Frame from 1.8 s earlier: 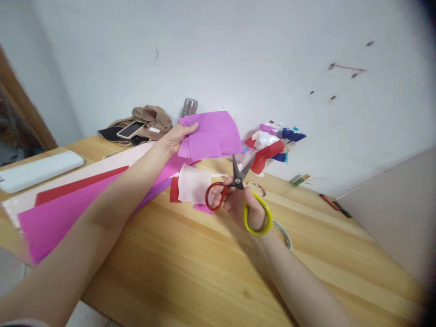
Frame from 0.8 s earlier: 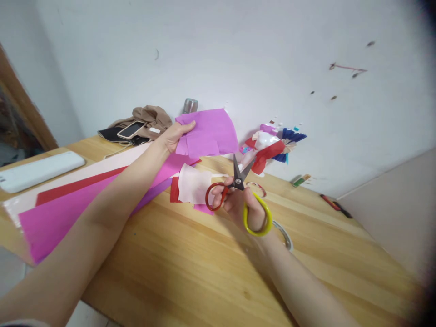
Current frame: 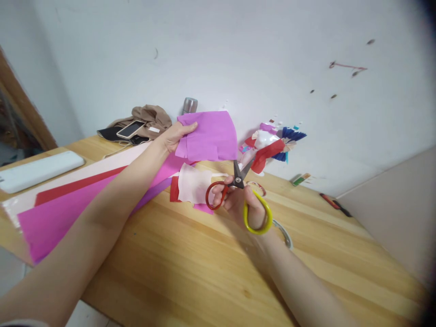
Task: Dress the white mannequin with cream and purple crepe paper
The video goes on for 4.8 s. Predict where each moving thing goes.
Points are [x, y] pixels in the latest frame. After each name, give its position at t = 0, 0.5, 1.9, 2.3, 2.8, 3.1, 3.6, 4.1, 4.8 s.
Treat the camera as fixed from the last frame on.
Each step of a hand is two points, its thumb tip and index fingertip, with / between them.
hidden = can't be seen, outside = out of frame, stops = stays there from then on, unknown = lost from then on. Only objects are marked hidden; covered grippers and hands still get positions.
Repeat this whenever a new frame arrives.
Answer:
purple crepe paper sheet: [208, 136] [213, 141] [211, 135] [212, 137] [211, 136] [211, 137] [215, 141] stops
left hand: [199, 125]/[204, 120] [204, 130]/[209, 123] [204, 140]/[211, 122] [209, 144]/[215, 125] [210, 143]/[214, 126] [208, 145]/[214, 129] [211, 149]/[217, 129] stops
right hand: [246, 184]/[226, 183] [256, 182]/[230, 183] [245, 185]/[225, 190] [252, 184]/[228, 189] [252, 182]/[230, 190] [247, 184]/[225, 190] [249, 184]/[226, 189] [252, 182]/[229, 188] [250, 181]/[232, 191]

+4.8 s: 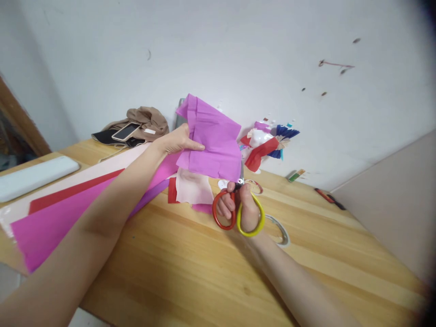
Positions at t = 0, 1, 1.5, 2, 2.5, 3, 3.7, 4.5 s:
purple crepe paper sheet: [211, 141] hidden hidden [213, 146] [214, 149] [214, 154] [214, 155] [216, 162]
right hand: [245, 181]/[228, 191] [249, 182]/[227, 187] [247, 182]/[228, 206] [249, 181]/[222, 200] [248, 180]/[231, 209] [247, 179]/[221, 195] [249, 177]/[232, 205] [249, 177]/[233, 194]

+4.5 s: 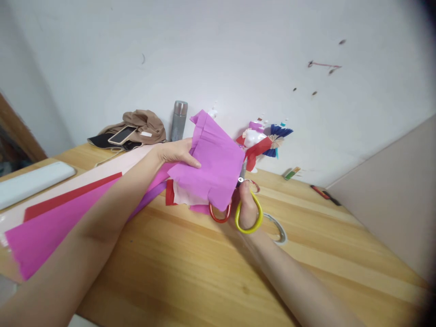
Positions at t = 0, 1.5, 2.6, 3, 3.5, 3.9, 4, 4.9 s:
scissors with red and yellow handles: [238, 193] [229, 196] [231, 196] [231, 196] [231, 197] [233, 193] stops
purple crepe paper sheet: [212, 163] [204, 154] [211, 146] [210, 144] [211, 146] [215, 148] stops
left hand: [205, 170]/[219, 147] [203, 140]/[202, 134] [209, 141]/[210, 126] [208, 136]/[209, 122] [206, 137]/[208, 124] [209, 140]/[210, 126] [209, 141]/[211, 127] [210, 142]/[213, 130]
right hand: [244, 177]/[229, 194] [232, 186]/[220, 194] [240, 185]/[221, 190] [241, 183]/[222, 190] [239, 186]/[220, 192] [242, 184]/[222, 188] [242, 183]/[223, 188] [242, 183]/[226, 188]

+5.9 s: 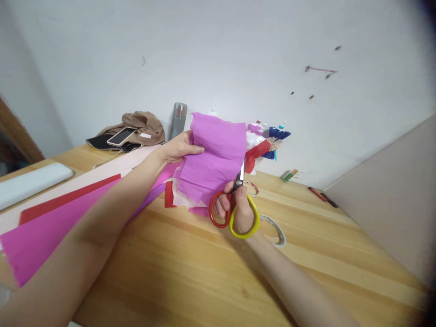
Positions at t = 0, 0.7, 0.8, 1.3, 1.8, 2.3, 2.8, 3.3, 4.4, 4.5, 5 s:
purple crepe paper sheet: [213, 157] [211, 161] [212, 161] [215, 158] [213, 161] [214, 163] stops
left hand: [209, 152]/[214, 137] [206, 156]/[213, 137] [205, 157]/[213, 137] [208, 144]/[209, 138] [208, 145]/[209, 137] [209, 150]/[211, 142] [209, 152]/[213, 141] [209, 156]/[212, 147] [208, 161]/[215, 149] stops

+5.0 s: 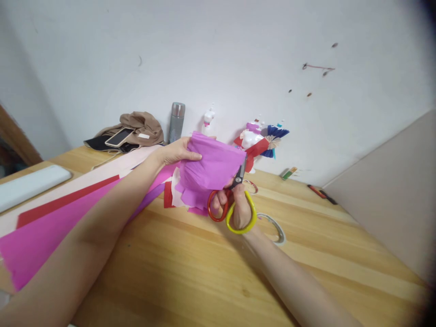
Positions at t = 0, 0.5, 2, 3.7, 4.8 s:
scissors with red and yellow handles: [234, 193] [235, 194] [217, 222] stops
purple crepe paper sheet: [212, 165] [209, 167] [186, 171] [225, 197] [227, 176]
left hand: [205, 160]/[214, 145] [202, 162]/[209, 151] [198, 169]/[196, 166] [226, 178]/[223, 179] [181, 173]/[185, 169]
right hand: [240, 182]/[226, 187] [241, 180]/[226, 187] [212, 198]/[211, 186] [266, 173]/[255, 178] [271, 166]/[286, 148]

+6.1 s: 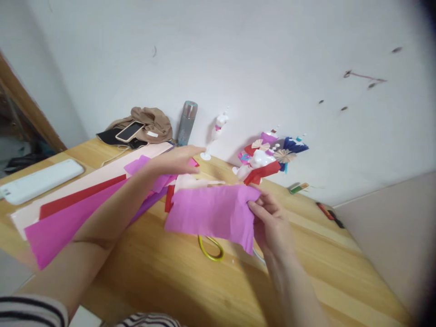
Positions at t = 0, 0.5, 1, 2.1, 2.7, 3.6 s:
purple crepe paper sheet: [213, 212] [230, 206] [216, 226] [224, 205] [229, 202] [216, 205]
left hand: [196, 172]/[206, 154] [233, 197]/[247, 193] unknown
right hand: [247, 199]/[251, 187] [258, 196]/[262, 185] [243, 202]/[241, 208] [243, 201]/[245, 202] [260, 197]/[257, 193] [243, 199]/[241, 192]

